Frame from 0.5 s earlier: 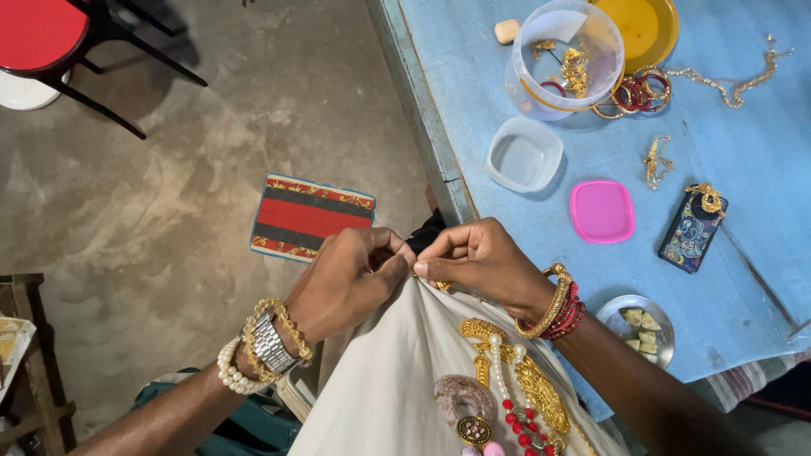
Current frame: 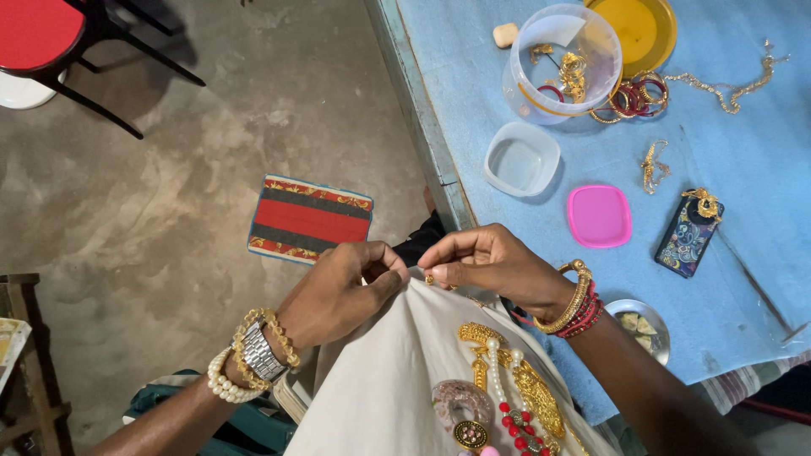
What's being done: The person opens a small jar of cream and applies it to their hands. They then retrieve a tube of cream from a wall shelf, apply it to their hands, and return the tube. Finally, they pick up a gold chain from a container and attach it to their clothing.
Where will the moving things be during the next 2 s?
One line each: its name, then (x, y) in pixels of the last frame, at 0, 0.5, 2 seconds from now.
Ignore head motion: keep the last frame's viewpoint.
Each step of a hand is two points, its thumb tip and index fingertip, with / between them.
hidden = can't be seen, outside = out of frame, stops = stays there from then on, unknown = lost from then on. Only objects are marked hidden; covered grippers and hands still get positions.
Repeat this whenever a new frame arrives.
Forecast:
small gold pin ornament: (430, 279) (446, 271) (427, 296)
left hand: (400, 275)/(398, 283) (418, 273)/(417, 277) (403, 284)/(402, 298)
right hand: (439, 274)/(424, 268) (454, 262)/(442, 257) (431, 294)/(425, 293)

